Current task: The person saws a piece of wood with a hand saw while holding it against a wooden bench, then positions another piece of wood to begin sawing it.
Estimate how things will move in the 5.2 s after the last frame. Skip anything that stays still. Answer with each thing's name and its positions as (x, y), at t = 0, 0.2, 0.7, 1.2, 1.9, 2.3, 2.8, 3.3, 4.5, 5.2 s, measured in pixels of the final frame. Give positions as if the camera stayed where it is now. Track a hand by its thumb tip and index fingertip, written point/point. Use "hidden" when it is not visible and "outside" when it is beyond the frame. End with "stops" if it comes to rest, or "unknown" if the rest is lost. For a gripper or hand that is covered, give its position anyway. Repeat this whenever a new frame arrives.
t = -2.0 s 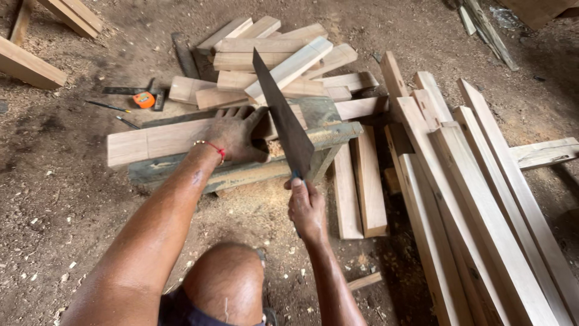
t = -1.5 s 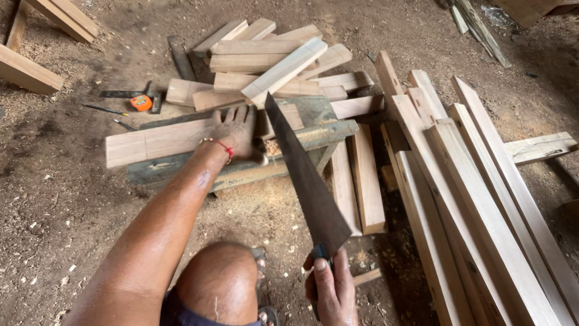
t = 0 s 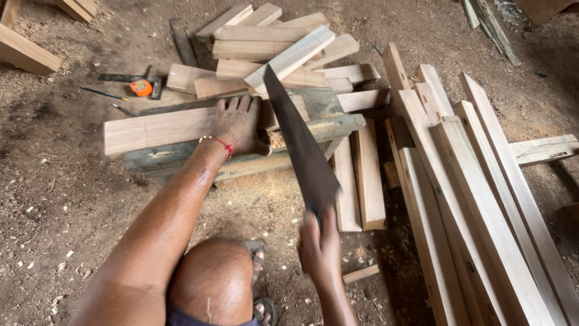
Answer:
hand saw with blue handle: (302, 152) (289, 112) (299, 143) (318, 201) (321, 210) (292, 115) (303, 151) (322, 212) stops
right hand: (309, 217)/(310, 208) (296, 171)/(301, 164) (306, 207)/(317, 195) (326, 278)/(326, 261) (329, 289)/(335, 268) (294, 171)/(299, 164) (306, 215)/(307, 205) (328, 288)/(331, 267) (326, 291)/(322, 281) (331, 296)/(329, 283)

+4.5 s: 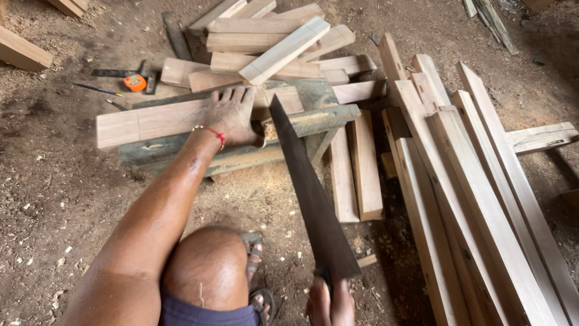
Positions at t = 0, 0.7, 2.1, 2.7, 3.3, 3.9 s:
hand saw with blue handle: (313, 201) (316, 204) (303, 162) (311, 190) (316, 201) (312, 200)
right hand: (319, 278)/(316, 269) (325, 283)/(323, 271) (312, 230)/(310, 228) (322, 265)/(320, 263) (324, 275)/(325, 278) (319, 274)/(316, 269)

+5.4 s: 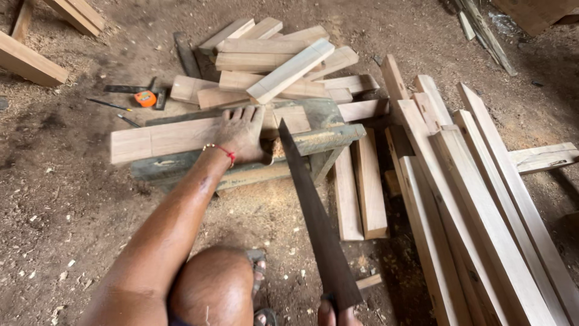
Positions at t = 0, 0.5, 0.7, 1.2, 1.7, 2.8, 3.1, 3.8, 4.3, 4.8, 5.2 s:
hand saw with blue handle: (318, 225) (313, 202) (315, 196) (319, 216) (301, 163) (333, 230) (337, 222) (338, 218) (340, 219) (322, 203) (312, 210)
left hand: (270, 164)/(258, 106) (270, 162)/(257, 105) (269, 160)/(257, 106) (271, 162)/(259, 106) (271, 162)/(257, 106) (276, 139)/(260, 101) (270, 129)/(258, 94) (271, 135)/(269, 110) (268, 123)/(268, 111) (268, 133)/(260, 105) (272, 163)/(256, 102)
right hand: (326, 296)/(331, 293) (319, 272)/(316, 270) (324, 268)/(321, 269) (327, 291)/(322, 302) (309, 229)/(305, 232) (334, 311)/(338, 294) (331, 293)/(324, 290) (332, 283)/(322, 286) (334, 284)/(323, 290) (330, 280)/(320, 283) (324, 280)/(317, 280)

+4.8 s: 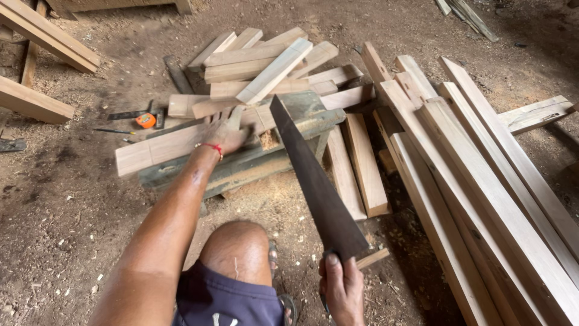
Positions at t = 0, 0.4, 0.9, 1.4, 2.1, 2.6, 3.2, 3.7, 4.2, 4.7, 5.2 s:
hand saw with blue handle: (315, 186) (307, 195) (298, 169) (275, 126) (285, 149) (339, 208) (345, 202) (346, 198) (348, 197) (353, 197) (305, 153)
left hand: (255, 130)/(243, 106) (263, 157)/(239, 104) (260, 158)/(239, 107) (259, 156)/(238, 106) (260, 159)/(237, 107) (258, 130)/(240, 102) (255, 127)/(240, 96) (264, 141)/(252, 113) (262, 132)/(258, 107) (267, 149)/(253, 107) (268, 155)/(254, 104)
right hand: (333, 257)/(325, 262) (328, 258)/(322, 260) (317, 231)/(311, 242) (291, 177)/(293, 178) (302, 202)/(299, 202) (348, 283)/(341, 282) (349, 270)/(339, 277) (349, 260)/(340, 270) (354, 262)/(343, 269) (358, 262)/(345, 272) (326, 224)/(320, 228)

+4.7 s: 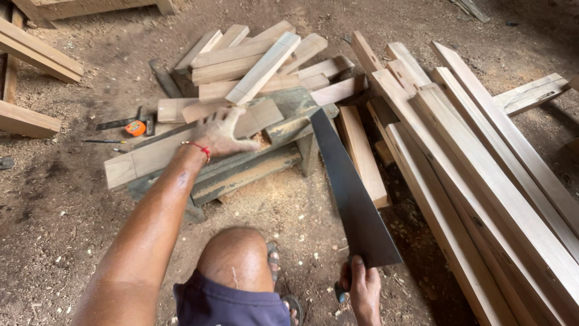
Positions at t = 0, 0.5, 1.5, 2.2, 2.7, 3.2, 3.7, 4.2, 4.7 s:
hand saw with blue handle: (349, 192) (297, 153) (278, 145) (267, 129) (275, 135) (293, 160) (301, 171) (274, 132) (303, 174)
left hand: (258, 151)/(240, 109) (259, 157)/(242, 106) (257, 160)/(237, 110) (253, 159)/(238, 109) (254, 159)/(238, 111) (254, 159)/(238, 112) (259, 161)/(232, 108) stops
right hand: (359, 257)/(347, 268) (323, 223)/(317, 228) (303, 204)/(304, 203) (289, 184)/(292, 180) (297, 190)/(295, 190) (319, 219)/(315, 219) (325, 233)/(322, 241) (294, 184)/(295, 181) (325, 234)/(324, 227)

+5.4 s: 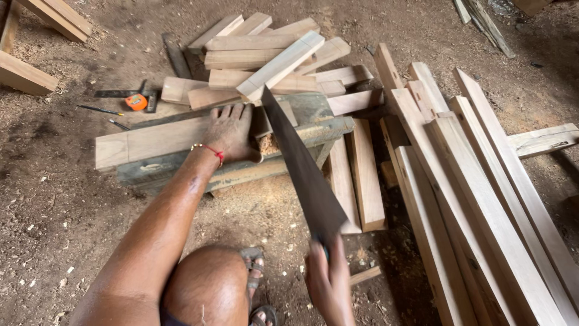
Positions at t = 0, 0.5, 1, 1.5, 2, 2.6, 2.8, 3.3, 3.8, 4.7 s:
hand saw with blue handle: (305, 174) (315, 204) (292, 147) (313, 192) (314, 201) (308, 184) (317, 204) (316, 205) (288, 133) (322, 214)
right hand: (317, 245)/(313, 237) (326, 279)/(326, 264) (303, 218)/(308, 206) (321, 271)/(321, 259) (331, 279)/(325, 268) (315, 266)/(313, 252) (327, 283)/(329, 269) (322, 278)/(321, 266) (293, 198)/(300, 186) (330, 291)/(333, 277)

